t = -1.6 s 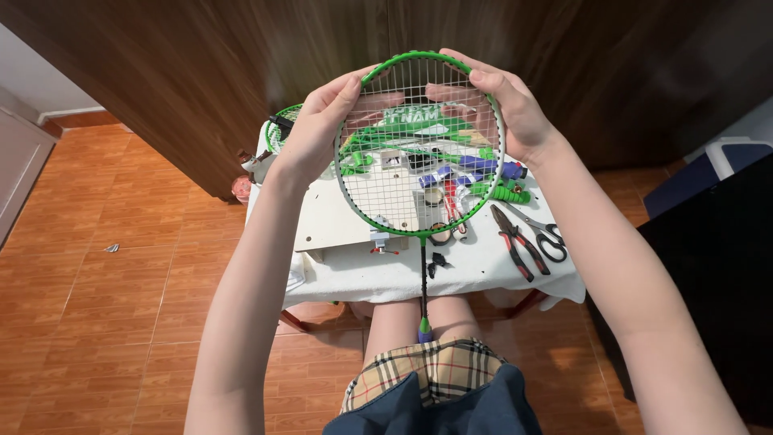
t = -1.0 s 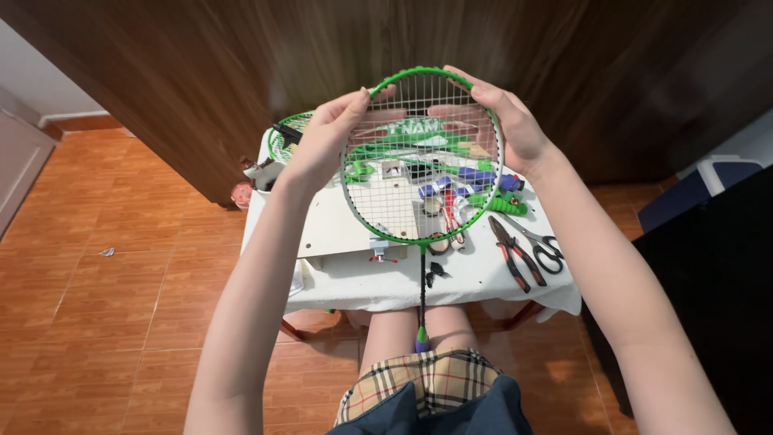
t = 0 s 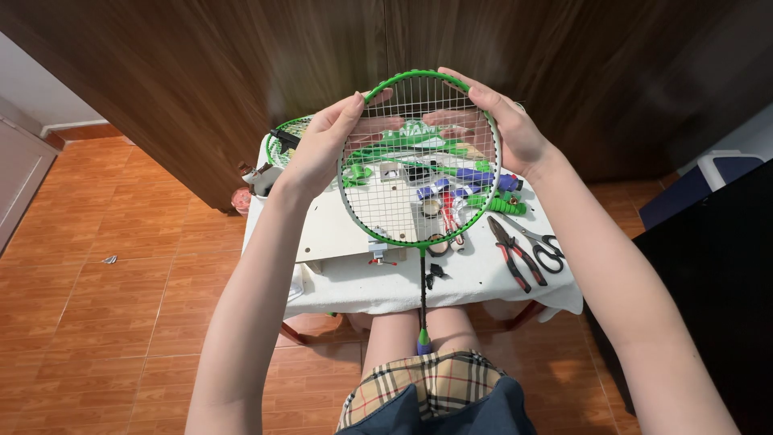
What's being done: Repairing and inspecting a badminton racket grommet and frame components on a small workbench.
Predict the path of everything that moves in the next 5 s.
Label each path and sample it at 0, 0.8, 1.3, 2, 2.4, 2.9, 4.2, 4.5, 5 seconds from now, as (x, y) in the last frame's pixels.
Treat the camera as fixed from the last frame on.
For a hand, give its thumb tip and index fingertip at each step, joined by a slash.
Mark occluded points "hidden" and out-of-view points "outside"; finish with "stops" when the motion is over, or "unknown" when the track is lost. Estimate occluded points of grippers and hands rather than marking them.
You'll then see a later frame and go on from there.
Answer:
right hand: (473, 89)/(441, 72) (476, 90)/(436, 78) (473, 96)/(447, 78) (481, 91)/(436, 90) stops

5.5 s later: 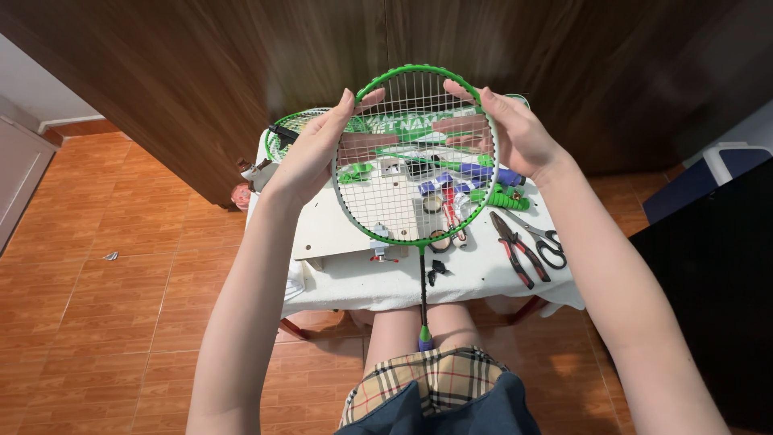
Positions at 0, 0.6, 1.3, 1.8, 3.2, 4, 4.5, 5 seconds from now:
left hand: (347, 90)/(382, 93) (347, 94)/(388, 100) (347, 94)/(388, 103) (349, 90)/(392, 99) (348, 102)/(379, 116) (350, 99)/(381, 117) (353, 102)/(374, 120) (352, 103)/(372, 117)
right hand: (486, 88)/(445, 90) (481, 87)/(430, 96) (482, 95)/(444, 101) (483, 88)/(436, 91) (482, 87)/(425, 100) stops

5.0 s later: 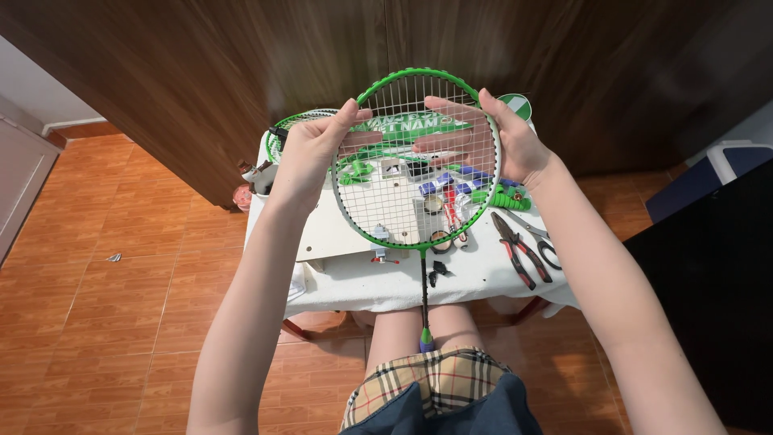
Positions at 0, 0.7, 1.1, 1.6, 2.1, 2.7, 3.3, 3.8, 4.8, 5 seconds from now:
left hand: (350, 104)/(371, 118) (342, 113)/(384, 123) (338, 113)/(383, 122) (340, 112)/(388, 127) (337, 113)/(386, 128) (329, 116)/(378, 128) (331, 114)/(381, 127) (332, 116)/(389, 129) (330, 113)/(381, 130) (329, 114)/(377, 132)
right hand: (483, 87)/(425, 104) (490, 86)/(429, 104) (487, 85)/(427, 105) (491, 86)/(429, 107) (491, 88)/(433, 110) (487, 104)/(448, 112) (487, 100)/(436, 114) (486, 100)/(430, 116) (486, 99)/(423, 110) (487, 97)/(422, 111)

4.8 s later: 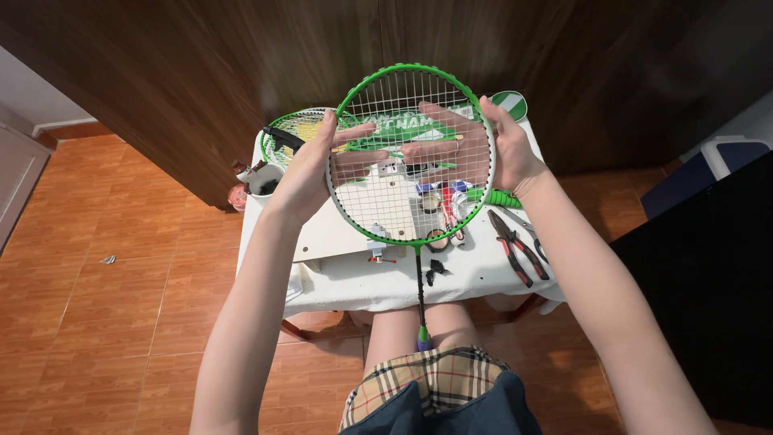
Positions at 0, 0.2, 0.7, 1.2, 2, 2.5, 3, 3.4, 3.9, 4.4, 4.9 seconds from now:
left hand: (324, 111)/(376, 127) (324, 112)/(372, 130) (324, 110)/(374, 127) (326, 114)/(380, 132) (325, 113)/(379, 132) (325, 112)/(378, 133) (316, 125)/(374, 139) stops
right hand: (482, 96)/(419, 108) (482, 94)/(417, 108) (482, 95)/(417, 112) (486, 94)/(422, 113) (488, 98)/(441, 100) (486, 98)/(448, 92) (493, 103)/(428, 120) (496, 102)/(426, 119) (495, 105)/(430, 118) (494, 104)/(427, 121) (499, 102)/(424, 115)

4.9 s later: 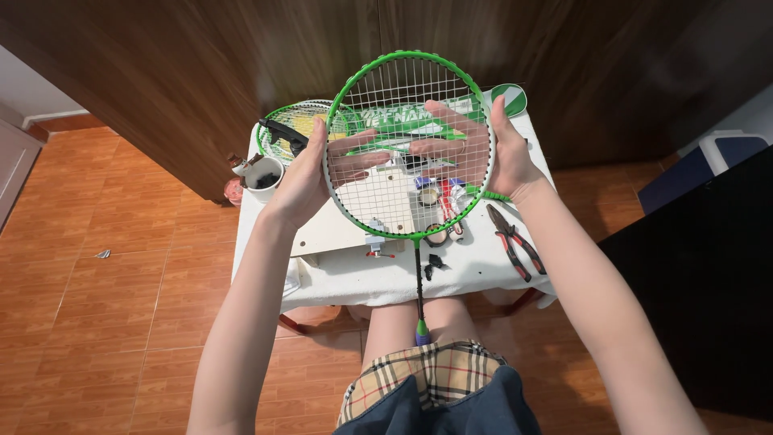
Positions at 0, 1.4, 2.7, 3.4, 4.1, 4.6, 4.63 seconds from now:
right hand: (503, 95)/(426, 108) (495, 118)/(465, 98) (504, 106)/(435, 116) (504, 107)/(430, 115) (507, 111)/(437, 117) (499, 113)/(445, 115) (500, 114)/(446, 114)

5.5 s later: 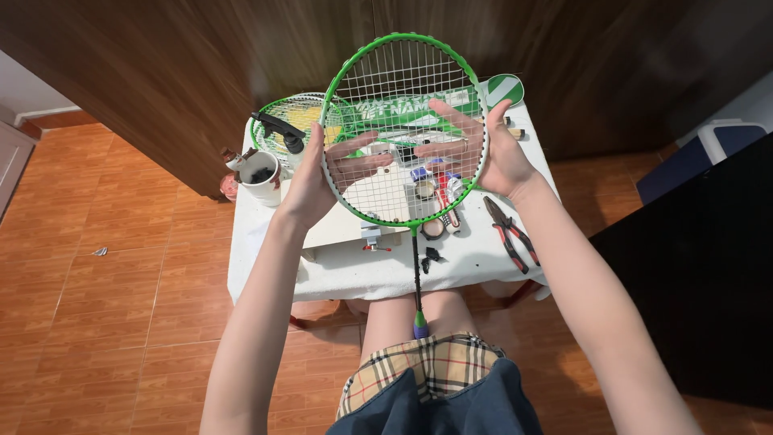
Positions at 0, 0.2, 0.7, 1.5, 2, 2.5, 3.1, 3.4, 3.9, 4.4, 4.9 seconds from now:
right hand: (506, 98)/(432, 106) (505, 97)/(429, 106) (504, 102)/(434, 106) (493, 131)/(458, 92) (494, 112)/(435, 112) (499, 106)/(428, 111) (503, 107)/(424, 112) (505, 107)/(424, 114) (503, 107)/(423, 115) (497, 115)/(440, 110) (489, 132)/(454, 103)

